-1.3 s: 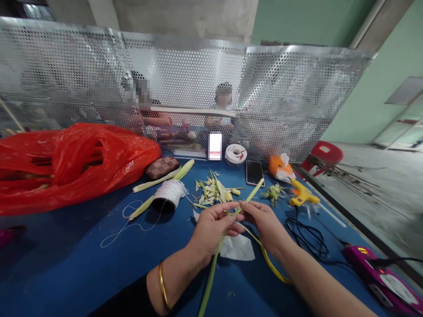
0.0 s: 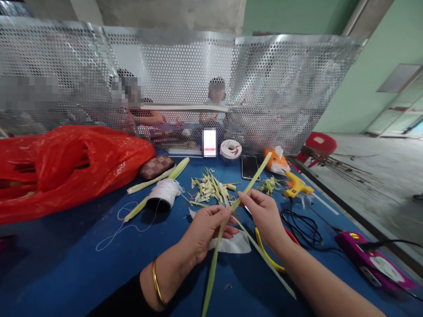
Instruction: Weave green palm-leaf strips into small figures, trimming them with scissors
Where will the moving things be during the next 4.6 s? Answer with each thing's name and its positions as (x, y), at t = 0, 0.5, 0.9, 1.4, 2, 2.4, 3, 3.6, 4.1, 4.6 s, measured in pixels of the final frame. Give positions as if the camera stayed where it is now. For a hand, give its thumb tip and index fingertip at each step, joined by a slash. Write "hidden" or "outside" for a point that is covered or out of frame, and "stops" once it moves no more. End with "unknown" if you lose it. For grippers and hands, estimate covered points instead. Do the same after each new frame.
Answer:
woven green palm-leaf strips: (229, 211) (227, 209) (226, 207) (226, 204) (230, 223) (228, 232) (209, 209) (214, 213) (216, 207) (218, 210)
left hand: (234, 207)/(237, 214) (228, 204)/(233, 208) (227, 204)/(233, 206) (228, 203)/(232, 201) (237, 216)/(239, 222) (235, 228)/(239, 232) (216, 200)/(218, 201) (221, 205)/(224, 205) (218, 198)/(222, 200) (221, 199)/(224, 200)
right hand: (239, 192)/(244, 207) (236, 193)/(239, 205) (238, 192)/(240, 205) (235, 192)/(239, 206) (234, 197)/(236, 208) (226, 219)/(222, 222) (214, 243)/(208, 240) (214, 250)/(209, 251) (235, 196)/(238, 202) (226, 201)/(230, 208)

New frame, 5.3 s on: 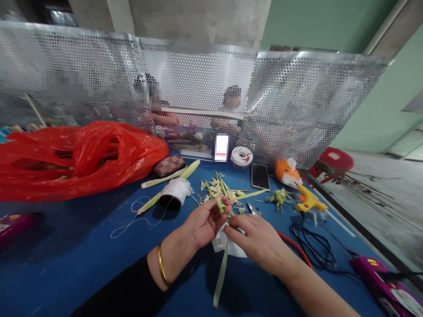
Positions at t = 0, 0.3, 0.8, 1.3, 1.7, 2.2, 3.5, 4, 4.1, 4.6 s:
woven green palm-leaf strips: (221, 208) (222, 209) (239, 221) (241, 224) (228, 210) (226, 210) (230, 216) (232, 214) (232, 214) (236, 213)
left hand: (221, 198)/(225, 197) (222, 198)/(226, 198) (249, 213)/(245, 222) (248, 220)/(247, 224) (236, 203)/(237, 204) (233, 206)/(234, 208) (236, 210)/(238, 212) (235, 208)/(238, 210) (234, 208)/(238, 210) (233, 210)/(242, 212)
right hand: (232, 232)/(226, 233) (233, 230)/(229, 232) (248, 208)/(244, 212) (241, 210)/(241, 214) (240, 213)/(239, 206) (237, 212)/(233, 213) (260, 198)/(255, 206) (258, 206)/(268, 226) (258, 207)/(268, 226) (255, 207)/(262, 224)

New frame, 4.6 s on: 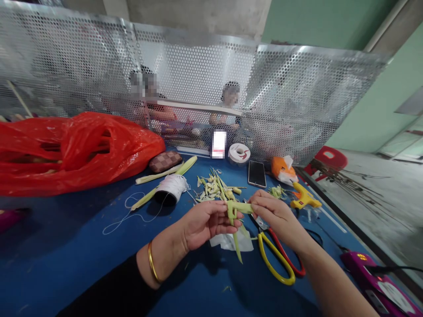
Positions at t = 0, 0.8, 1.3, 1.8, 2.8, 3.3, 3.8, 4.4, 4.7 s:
woven green palm-leaf strips: (232, 210) (228, 209) (247, 247) (259, 266) (239, 225) (234, 218) (223, 201) (220, 200) (232, 212)
left hand: (229, 207)/(238, 209) (229, 204)/(234, 207) (253, 245)/(259, 252) (265, 266)/(269, 276) (246, 220)/(253, 225) (238, 215)/(248, 219) (223, 200)/(232, 196) (230, 202)/(232, 192) (242, 220)/(245, 206)
right hand: (251, 204)/(257, 221) (239, 208)/(236, 210) (237, 217)/(234, 222) (236, 215)/(239, 218) (240, 204)/(234, 212) (252, 193)/(247, 199) (222, 223)/(219, 229) (221, 237)/(231, 252) (251, 201)/(249, 212)

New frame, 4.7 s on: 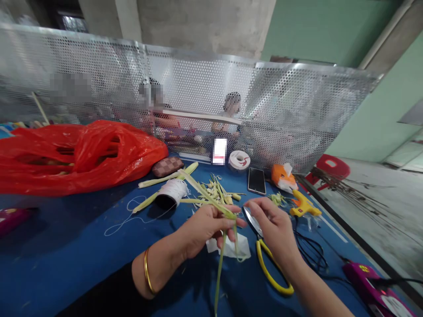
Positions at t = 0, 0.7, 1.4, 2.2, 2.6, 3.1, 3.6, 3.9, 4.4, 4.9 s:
woven green palm-leaf strips: (230, 217) (236, 227) (237, 236) (247, 257) (248, 262) (222, 207) (226, 205) (230, 209) (228, 208) (224, 202)
left hand: (239, 224)/(243, 210) (245, 220)/(250, 227) (249, 230)/(253, 240) (260, 253)/(271, 285) (264, 264)/(276, 295) (228, 198)/(237, 209) (234, 201)/(242, 207) (243, 215)/(244, 206) (238, 210)/(241, 206) (233, 202)/(238, 203)
right hand: (248, 205)/(246, 216) (239, 212)/(246, 222) (243, 204)/(249, 212) (234, 221)/(238, 225) (234, 219)/(236, 223) (250, 206)/(249, 211) (222, 225)/(220, 231) (227, 222)/(225, 230) (228, 229)/(236, 243) (242, 209)/(241, 226)

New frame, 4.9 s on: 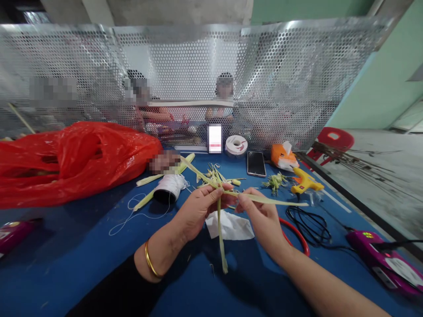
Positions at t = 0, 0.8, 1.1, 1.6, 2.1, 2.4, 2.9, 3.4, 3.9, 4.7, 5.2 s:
woven green palm-leaf strips: (219, 190) (230, 208) (232, 207) (236, 213) (245, 234) (244, 235) (243, 232) (220, 189) (224, 194) (223, 194) (230, 202)
left hand: (227, 189)/(233, 189) (242, 217)/(244, 215) (239, 203)/(247, 218) (244, 212)/(251, 227) (254, 237)/(262, 251) (255, 239)/(263, 254) (253, 233)/(260, 245) (226, 196)/(233, 188) (230, 199)/(238, 190) (228, 197)/(235, 189) (237, 207)/(244, 200)
right hand: (238, 195)/(239, 211) (233, 195)/(236, 211) (235, 195)/(240, 207) (237, 190)/(240, 207) (229, 210)/(232, 215) (232, 202)/(237, 210) (234, 198)/(235, 206) (229, 209)/(229, 215) (215, 218)/(211, 218) (216, 224)/(216, 235) (243, 189)/(241, 195)

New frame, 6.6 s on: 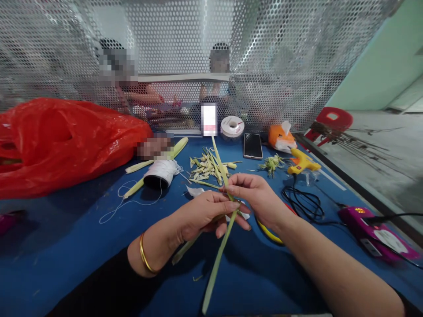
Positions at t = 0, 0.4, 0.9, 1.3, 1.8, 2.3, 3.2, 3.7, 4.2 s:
woven green palm-leaf strips: (233, 204) (234, 211) (220, 185) (221, 180) (218, 180) (214, 182) (218, 186) (216, 185) (213, 174)
left hand: (244, 204)/(251, 218) (245, 213)/(251, 225) (227, 182)/(229, 193) (225, 179)/(230, 186) (228, 183)/(227, 182) (223, 179)/(221, 183) (224, 184)/(221, 186) (222, 182)/(220, 184) (212, 177)/(221, 174)
right hand: (223, 188)/(229, 192) (222, 189)/(226, 191) (229, 179)/(233, 188) (227, 184)/(226, 180) (223, 200)/(217, 205) (229, 212)/(219, 221) (246, 186)/(241, 205) (247, 190)/(240, 209) (242, 196)/(228, 195)

